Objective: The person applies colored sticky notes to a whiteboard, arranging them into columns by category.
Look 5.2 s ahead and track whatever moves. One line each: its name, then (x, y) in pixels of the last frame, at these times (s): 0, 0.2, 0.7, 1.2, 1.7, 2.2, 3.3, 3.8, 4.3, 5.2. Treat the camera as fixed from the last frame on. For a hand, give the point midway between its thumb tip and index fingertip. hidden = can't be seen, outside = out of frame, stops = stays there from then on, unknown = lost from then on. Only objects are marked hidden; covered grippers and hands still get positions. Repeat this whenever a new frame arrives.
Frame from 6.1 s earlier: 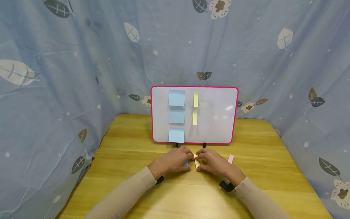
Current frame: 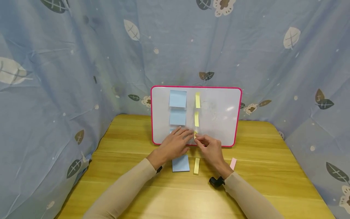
narrow pink sticky note pad: (233, 164) (233, 164) (233, 164) (233, 164) (233, 164) (233, 164) hidden (232, 167) (226, 167) (206, 167)
left hand: (190, 142) (191, 142) (190, 141) (190, 142) (190, 141) (190, 146) (192, 154) (203, 161) (206, 165) (202, 169)
right hand: (193, 141) (194, 141) (194, 141) (194, 143) (194, 144) (196, 146) (221, 161) (226, 169) (221, 169) (202, 169)

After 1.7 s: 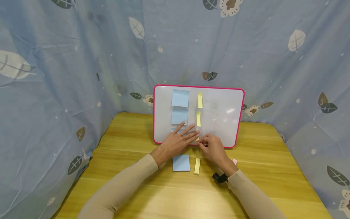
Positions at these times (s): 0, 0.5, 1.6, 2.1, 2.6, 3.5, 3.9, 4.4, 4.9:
narrow pink sticky note pad: (235, 162) (235, 162) hidden (234, 167) (228, 168) (208, 167) stops
left hand: (191, 141) (192, 146) (193, 154) (204, 161) (207, 165) (203, 169) stops
right hand: (196, 144) (198, 146) (222, 161) (227, 170) (222, 170) (203, 169) (203, 169) (205, 167) (205, 170)

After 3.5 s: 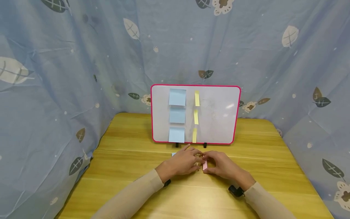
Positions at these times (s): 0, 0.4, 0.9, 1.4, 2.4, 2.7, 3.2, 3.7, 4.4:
narrow pink sticky note: hidden hidden hidden hidden (204, 160) (205, 159) (205, 154) (205, 151) (212, 141)
right hand: (201, 166) (201, 166) (203, 164) (203, 166) (204, 163) (204, 160) (205, 151) (206, 147) (212, 139)

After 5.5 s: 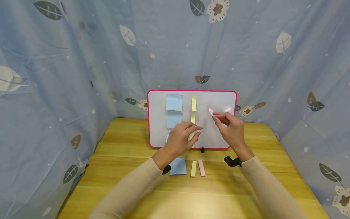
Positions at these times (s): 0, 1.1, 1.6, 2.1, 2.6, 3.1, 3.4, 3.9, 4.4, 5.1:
narrow pink sticky note: (211, 112) (207, 101) stops
left hand: (200, 131) (199, 94) (202, 93) (203, 93) (204, 92) (203, 94) (202, 95) (198, 102) (197, 117) (194, 146)
right hand: (212, 118) (207, 106) (207, 106) (207, 107) (207, 108) (208, 111) (208, 114) (205, 121) (205, 132) (200, 153)

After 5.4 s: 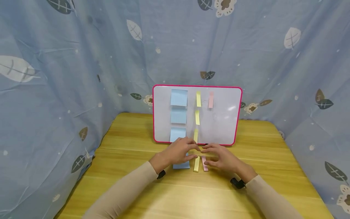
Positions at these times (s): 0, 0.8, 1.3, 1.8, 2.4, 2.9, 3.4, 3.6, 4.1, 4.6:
narrow pink sticky note: hidden hidden hidden hidden (203, 160) (203, 158) (205, 156) (205, 155) (205, 152) (207, 148)
left hand: (197, 155) (197, 166) (198, 166) (199, 164) (202, 159) (203, 160) (202, 161) (202, 161) (202, 158) (203, 162)
right hand: (202, 159) (200, 166) (203, 163) (201, 160) (202, 159) (203, 157) (205, 154) (205, 153) (205, 150) (206, 145)

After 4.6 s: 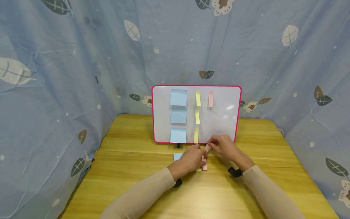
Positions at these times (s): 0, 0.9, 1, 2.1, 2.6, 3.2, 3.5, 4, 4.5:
narrow pink sticky note: (208, 148) (210, 127) (211, 125) (214, 115) (212, 113) (211, 115) stops
left hand: (204, 162) (205, 155) (206, 153) (204, 94) (206, 93) (207, 96) stops
right hand: (207, 145) (214, 128) (214, 127) (215, 120) (213, 119) (212, 120) (212, 120) stops

